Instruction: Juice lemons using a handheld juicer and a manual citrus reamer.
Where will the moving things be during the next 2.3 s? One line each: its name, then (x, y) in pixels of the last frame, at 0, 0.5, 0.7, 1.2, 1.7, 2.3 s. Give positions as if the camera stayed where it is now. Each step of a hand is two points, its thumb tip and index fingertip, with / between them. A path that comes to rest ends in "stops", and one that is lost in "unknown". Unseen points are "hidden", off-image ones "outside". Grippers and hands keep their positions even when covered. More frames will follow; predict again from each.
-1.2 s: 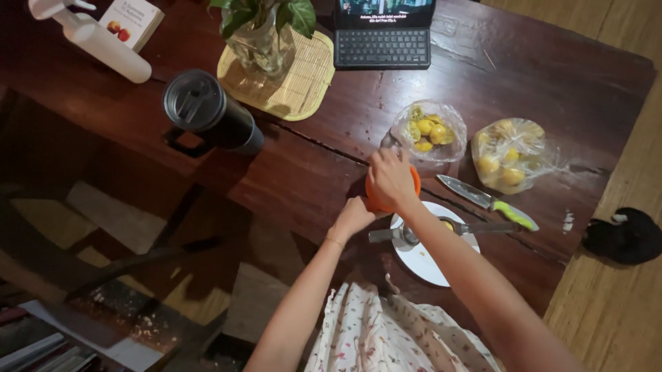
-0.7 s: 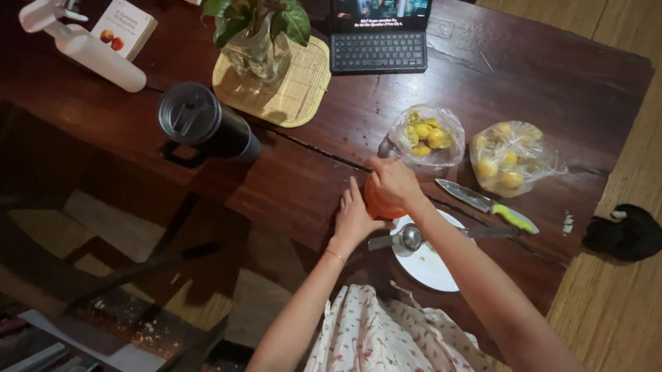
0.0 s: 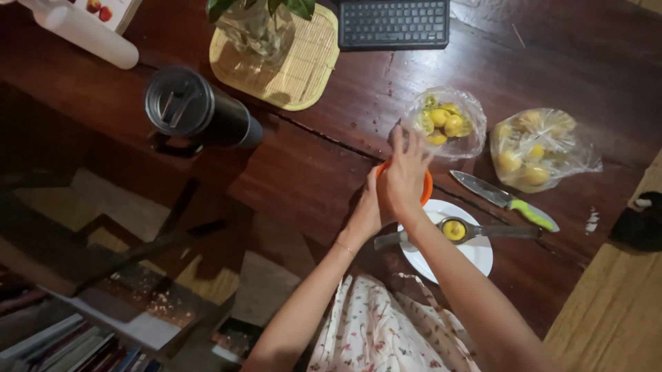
left hand: (408, 205)/(384, 161) (405, 206)/(381, 162) (405, 209)/(378, 159) (392, 206)/(387, 153) (399, 204)/(390, 157) (396, 193)/(407, 172)
right hand: (391, 159)/(404, 126) (385, 161)/(387, 132) (394, 159)/(398, 142) (406, 207)/(402, 170) (406, 199)/(402, 171) (412, 173)/(420, 154)

